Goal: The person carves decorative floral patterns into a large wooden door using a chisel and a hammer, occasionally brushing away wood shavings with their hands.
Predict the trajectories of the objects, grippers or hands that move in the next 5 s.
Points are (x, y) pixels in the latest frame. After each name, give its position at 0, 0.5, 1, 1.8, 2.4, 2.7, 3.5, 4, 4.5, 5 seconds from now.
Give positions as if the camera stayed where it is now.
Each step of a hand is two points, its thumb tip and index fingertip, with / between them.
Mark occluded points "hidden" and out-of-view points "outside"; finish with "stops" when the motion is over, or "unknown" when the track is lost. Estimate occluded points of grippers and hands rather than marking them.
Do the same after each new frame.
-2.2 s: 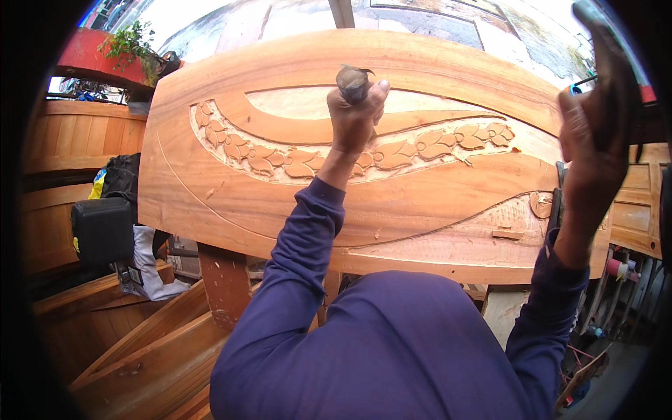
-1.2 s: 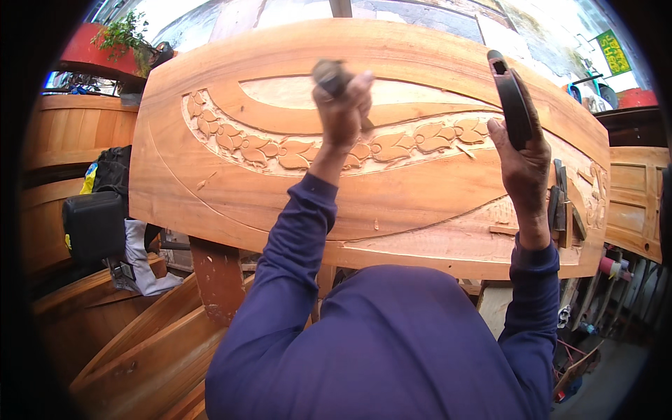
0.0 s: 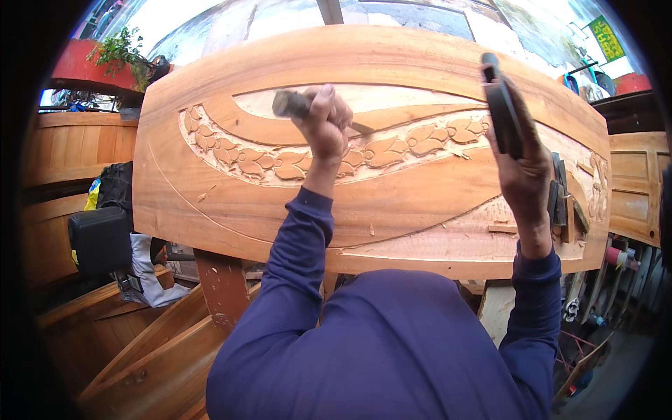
claw hammer: (502, 105) (621, 87) (575, 91) (506, 104) (534, 30) (475, 37) (511, 234) (511, 242) (510, 236) (506, 230)
flat chisel with dark frayed handle: (315, 111) (348, 81) (366, 77) (357, 83) (375, 79) (380, 71) (347, 101) (405, 65) (469, 58) (482, 71)
left hand: (336, 90)/(335, 112) (374, 65)/(361, 88) (393, 73)/(383, 90) (381, 74)/(371, 94) (410, 73)/(400, 92) (408, 71)/(400, 90) (363, 80)/(356, 104) (387, 48)/(412, 56) (495, 62)/(484, 59) (506, 75)/(495, 75)
right hand: (491, 131)/(506, 82) (572, 105)/(596, 76) unknown

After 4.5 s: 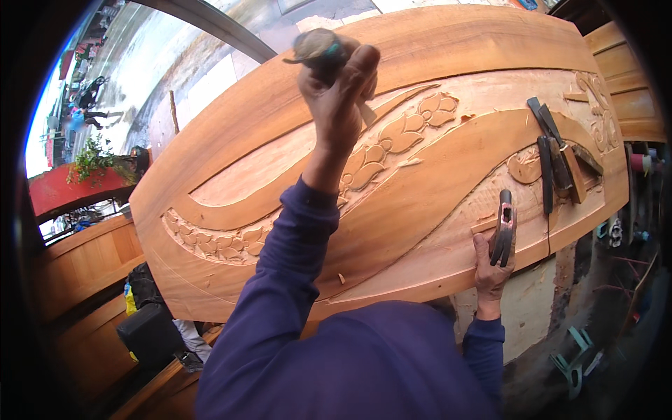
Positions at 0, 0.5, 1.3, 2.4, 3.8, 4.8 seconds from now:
claw hammer: (504, 228) (497, 224) (419, 39) hidden (602, 171) (601, 169)
flat chisel with dark frayed handle: (334, 71) (367, 71) (386, 61) (373, 59) (396, 53) (398, 43)
left hand: (368, 54)/(358, 57) (403, 55)/(389, 63) (419, 52)/(406, 57) (410, 46)/(398, 63) (429, 47)/(418, 60) (431, 39)/(419, 58)
right hand: (480, 236)/(509, 213) (472, 239)/(506, 209) (478, 84)/(462, 34) unknown

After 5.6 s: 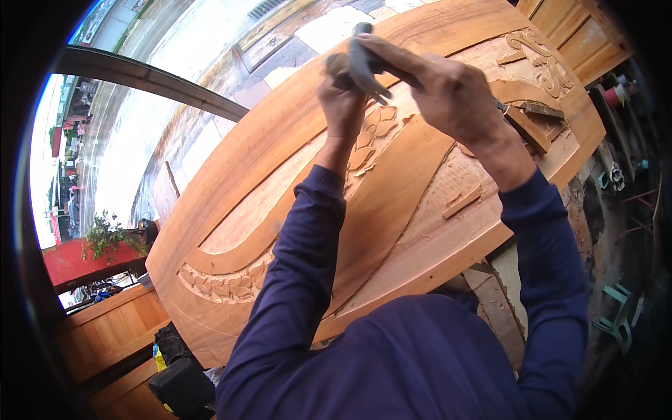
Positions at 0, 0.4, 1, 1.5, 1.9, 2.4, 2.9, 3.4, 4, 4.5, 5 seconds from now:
claw hammer: (368, 65) (480, 82) (505, 42) (542, 8) (381, 44) (495, 191) (510, 190) (503, 186) (498, 184) (419, 9) (402, 44)
flat chisel with dark frayed handle: (340, 73) (334, 71) (331, 68) (353, 59) (357, 56) (336, 180) (387, 199) (302, 113) (343, 62) (365, 53) (366, 50)
left hand: (356, 69)/(350, 78) (358, 61)/(352, 73) (356, 58)/(351, 74) (376, 54)/(371, 69) (386, 54)/(380, 68) (363, 147)/(358, 158) (420, 206)/(394, 212) (335, 84)/(336, 93) (374, 56)/(363, 74) (394, 56)/(382, 68) (386, 50)/(381, 61)
right hand: (415, 71)/(375, 39) (485, 110)/(487, 52) (471, 70)/(475, 45) outside (427, 59)/(393, 21) (477, 206)/(495, 179) (482, 204)/(507, 176) (477, 202)/(495, 178) (475, 202)/(489, 179) (425, 39)/(397, 11) (439, 64)/(407, 21)

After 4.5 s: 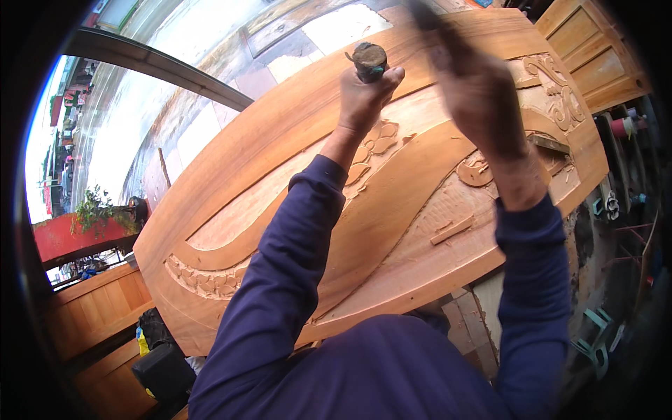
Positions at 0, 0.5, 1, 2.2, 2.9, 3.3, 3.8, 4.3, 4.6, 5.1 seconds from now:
claw hammer: (439, 29) (412, 66) (500, 101) (365, 3) (486, 205) (481, 199) (484, 196) (479, 197) (474, 189) (475, 187)
flat chisel with dark frayed handle: (371, 66) (373, 63) (349, 59) (362, 59) (334, 225) (357, 271) (347, 276) (307, 251) (237, 272) (241, 246)
left hand: (402, 73)/(387, 85) (394, 66)/(387, 76) (348, 16)/(354, 35) (375, 26)/(370, 40) (343, 228)/(330, 183) (370, 275)/(358, 224) (371, 277)/(362, 243) (321, 253)/(313, 238) (248, 257)/(247, 257) (253, 227)/(253, 231)
right hand: (439, 64)/(413, 29) (449, 90)/(422, 41) (479, 131)/(483, 118) (388, 23)/(365, 1) (458, 223)/(483, 192) (456, 214)/(482, 182) (457, 213)/(482, 183) (456, 209)/(464, 192) (453, 207)/(477, 173) (452, 206)/(471, 176)

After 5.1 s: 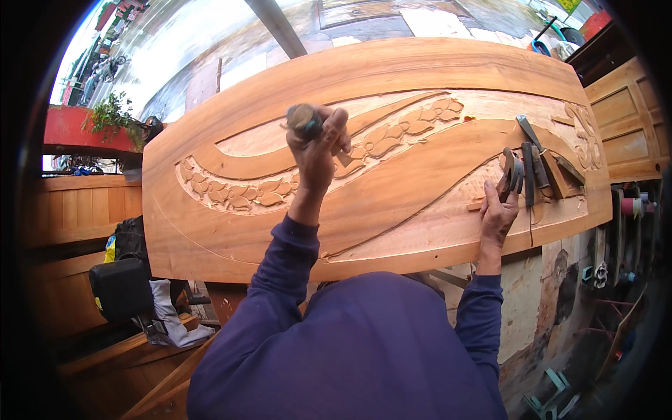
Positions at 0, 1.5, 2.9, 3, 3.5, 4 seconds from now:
claw hammer: (510, 174) (393, 54) (512, 82) (402, 71) (486, 127) (590, 122)
flat chisel with dark frayed handle: (316, 130) (375, 79) (388, 78) (382, 85) (364, 90) (384, 79)
left hand: (341, 114)/(334, 121) (401, 80)/(391, 84) (414, 78)/(403, 83) (413, 81)/(401, 82) (386, 79)/(381, 88) (413, 77)/(402, 86)
right hand: (489, 184)/(509, 166) (437, 72)/(428, 37) (472, 91)/(460, 54) (443, 90)/(423, 56) (483, 146)/(502, 107) (516, 86)/(535, 59)

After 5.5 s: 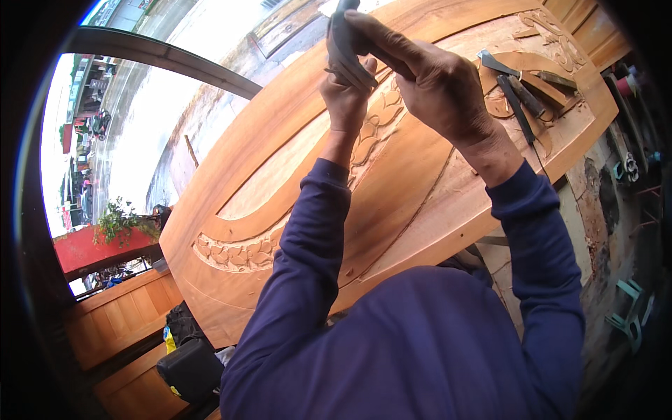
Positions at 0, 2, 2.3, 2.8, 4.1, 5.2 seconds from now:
claw hammer: (349, 44) (476, 62) (366, 36) (484, 151) (506, 178) (546, 181)
flat chisel with dark frayed handle: (342, 78) (333, 70) (351, 70) (258, 141) (337, 149) (446, 131)
left hand: (367, 66)/(359, 75) (360, 52)/(355, 68) (375, 50)/(369, 61) (255, 115)/(264, 122) (345, 140)/(332, 130) (543, 80)/(542, 73)
right hand: (397, 64)/(352, 39) (490, 85)/(491, 36) (411, 44)/(390, 0) (475, 167)/(486, 128) (485, 190)/(494, 178) (512, 181)/(540, 167)

